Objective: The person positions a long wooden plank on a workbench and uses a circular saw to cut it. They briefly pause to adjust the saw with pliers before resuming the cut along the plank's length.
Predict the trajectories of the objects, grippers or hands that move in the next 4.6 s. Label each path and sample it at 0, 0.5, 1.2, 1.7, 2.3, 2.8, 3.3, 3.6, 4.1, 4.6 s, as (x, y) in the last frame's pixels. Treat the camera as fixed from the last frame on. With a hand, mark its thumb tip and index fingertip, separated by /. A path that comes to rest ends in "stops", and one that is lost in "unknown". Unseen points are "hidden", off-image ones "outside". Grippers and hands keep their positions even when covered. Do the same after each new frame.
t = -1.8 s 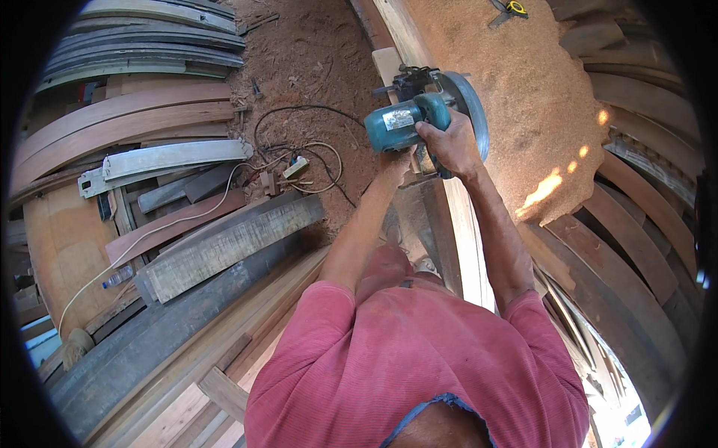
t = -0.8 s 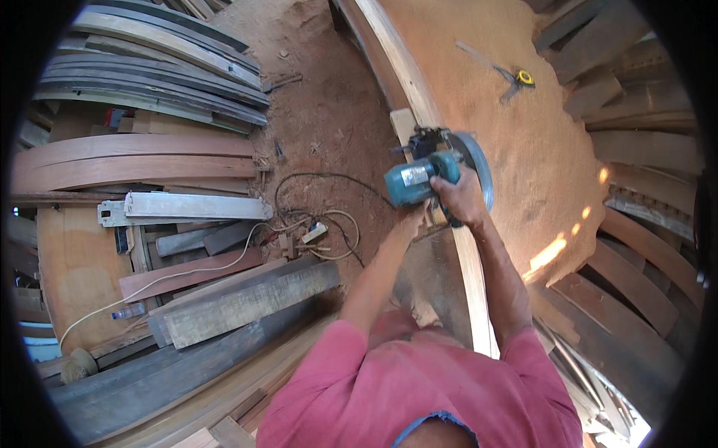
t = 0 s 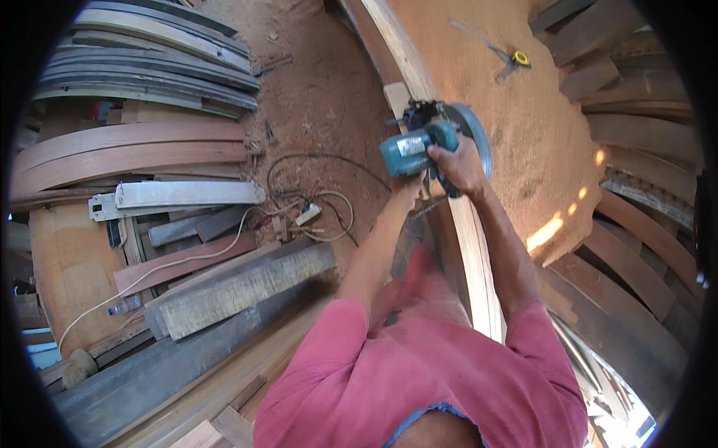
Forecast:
teal circular saw: (433, 146) (425, 138) (416, 130) (411, 120) (406, 106) (402, 99) (400, 92) (398, 89) stops
left hand: (427, 165)/(414, 157) (420, 158)/(407, 150) (413, 152)/(402, 146) (409, 146)/(405, 141) (404, 131)/(398, 125) (399, 125)/(394, 122) (397, 121)/(391, 117) (396, 118)/(392, 115) (395, 111)/(390, 109) (397, 114)/(394, 114)
right hand: (432, 149)/(433, 147) (420, 143)/(422, 137) (412, 133)/(414, 125) (408, 126)/(410, 118) (402, 108)/(403, 103) (394, 96)/(397, 91) (391, 87)/(395, 85) (388, 84)/(391, 80) (387, 79)/(390, 76) (391, 80)/(395, 77)

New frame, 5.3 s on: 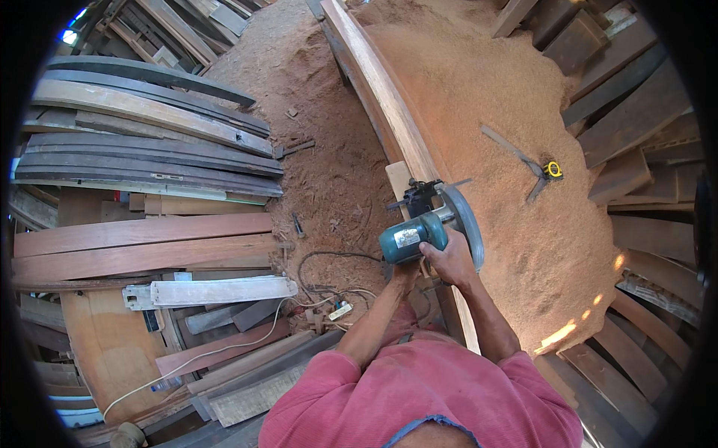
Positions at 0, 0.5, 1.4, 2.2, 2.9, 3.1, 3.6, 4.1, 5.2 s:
teal circular saw: (431, 228) (429, 219) (422, 202) (416, 185) (409, 168) (407, 163) (404, 153) (398, 141) (388, 118)
left hand: (424, 248)/(424, 241) (425, 236)/(423, 231) (419, 224)/(413, 214) (414, 207)/(408, 199) (408, 192)/(404, 187) (408, 188)/(404, 182) (404, 181)/(400, 175) (398, 167)/(394, 162) (390, 146)/(384, 139)
right hand: (424, 246)/(426, 235) (422, 234)/(424, 226) (413, 213)/(415, 204) (406, 193)/(409, 184) (398, 172)/(401, 166) (397, 167)/(400, 162) (392, 152)/(395, 149) (385, 138)/(390, 136) (375, 112)/(380, 110)

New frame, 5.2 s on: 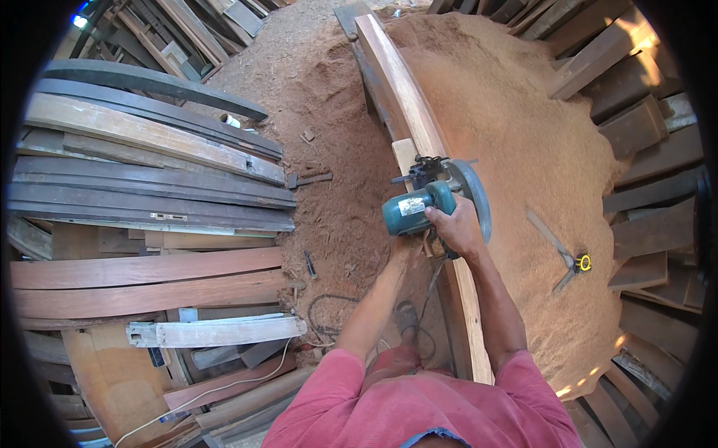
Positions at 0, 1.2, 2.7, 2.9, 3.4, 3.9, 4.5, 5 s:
teal circular saw: (435, 200) (428, 190) (417, 160) (416, 155) (412, 146) (409, 138) (407, 126) (403, 117)
left hand: (429, 224)/(421, 211) (423, 212)/(419, 203) (410, 185)/(410, 182) (409, 182)/(409, 178) (406, 175)/(406, 171) (403, 166)/(404, 163) (398, 151)/(398, 146) (402, 145)/(399, 141)
right hand: (430, 211)/(433, 203) (419, 197)/(421, 187) (406, 158)/(408, 151) (405, 154)/(408, 148) (402, 143)/(404, 137) (398, 132)/(400, 128) (395, 122)/(398, 118) (393, 111)/(395, 108)

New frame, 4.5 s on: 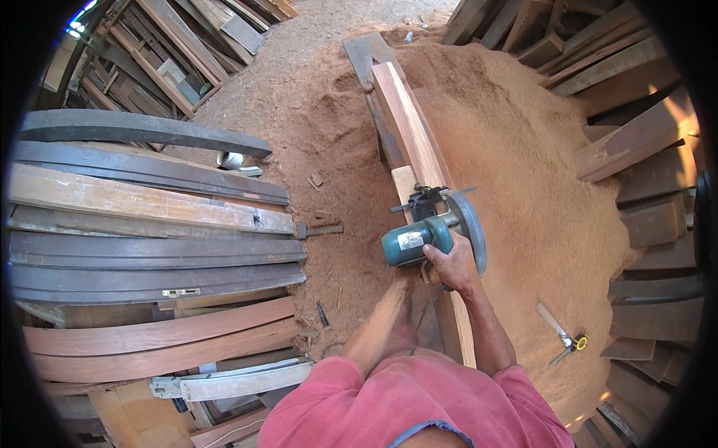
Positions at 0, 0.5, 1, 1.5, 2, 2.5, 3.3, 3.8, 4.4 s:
teal circular saw: (434, 232) (431, 221) (429, 211) (426, 203) (422, 192) (418, 181) (416, 166) stops
left hand: (421, 248)/(421, 240) (426, 241)/(422, 233) (420, 236)/(418, 226) (421, 227)/(418, 218) (419, 217)/(416, 211) (415, 204)/(414, 204) (410, 191)/(407, 184) (414, 186)/(408, 175) (412, 184)/(403, 172)
right hand: (427, 248)/(429, 238) (426, 235)/(427, 225) (421, 222)/(424, 215) (418, 211)/(421, 204) (414, 199)/(417, 190) (412, 186)/(413, 181) (407, 165)/(409, 159) stops

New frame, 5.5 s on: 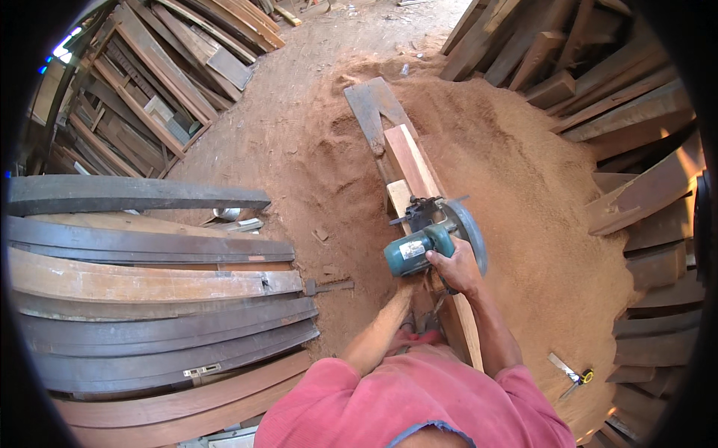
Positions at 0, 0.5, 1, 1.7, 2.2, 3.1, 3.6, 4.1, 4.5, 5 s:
teal circular saw: (435, 240) (430, 229) (427, 220) (420, 209) (417, 201) (411, 181) (408, 174) (405, 168) (403, 168) (401, 159)
left hand: (430, 261)/(426, 251) (426, 250)/(421, 240) (421, 242)/(417, 232) (415, 232)/(412, 224) (409, 226)/(408, 220) (404, 207)/(403, 201) (403, 200)/(402, 195) (404, 193)/(404, 188) (402, 194)/(399, 189) (401, 186)/(399, 181)
right hand: (430, 254)/(430, 245) (423, 239)/(425, 231) (421, 229)/(421, 218) (414, 214)/(414, 205) (408, 203)/(410, 196) (401, 180)/(402, 176) (399, 172)/(399, 166) (396, 166)/(396, 161) (394, 165)/(394, 160) (389, 154)/(390, 148)

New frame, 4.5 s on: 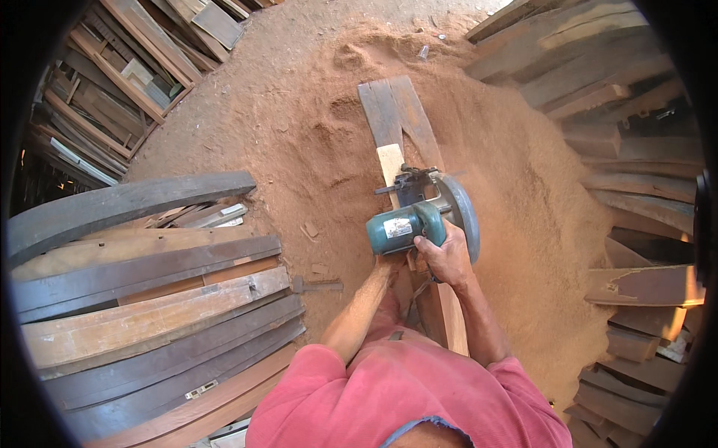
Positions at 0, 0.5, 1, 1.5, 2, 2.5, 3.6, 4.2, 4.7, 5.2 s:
teal circular saw: (423, 218) (422, 207) (421, 198) (419, 188) (413, 164) (401, 119) (505, 406) outside (363, 413) (376, 385)
left hand: (413, 237)/(410, 226) (414, 226)/(410, 217) (411, 220)/(408, 213) (409, 209)/(406, 203) (404, 187)/(401, 183) (390, 147)/(387, 144) (432, 280)/(462, 269) (444, 281)/(469, 266) (465, 334)/(472, 321) (481, 426)/(485, 426)
right hand: (420, 239)/(420, 227) (417, 224)/(416, 209) (416, 213)/(414, 202) (414, 199)/(413, 188) (407, 169)/(407, 162) (394, 120)/(396, 110) (501, 418)/(503, 414) outside (370, 415)/(365, 413) (379, 383)/(373, 382)

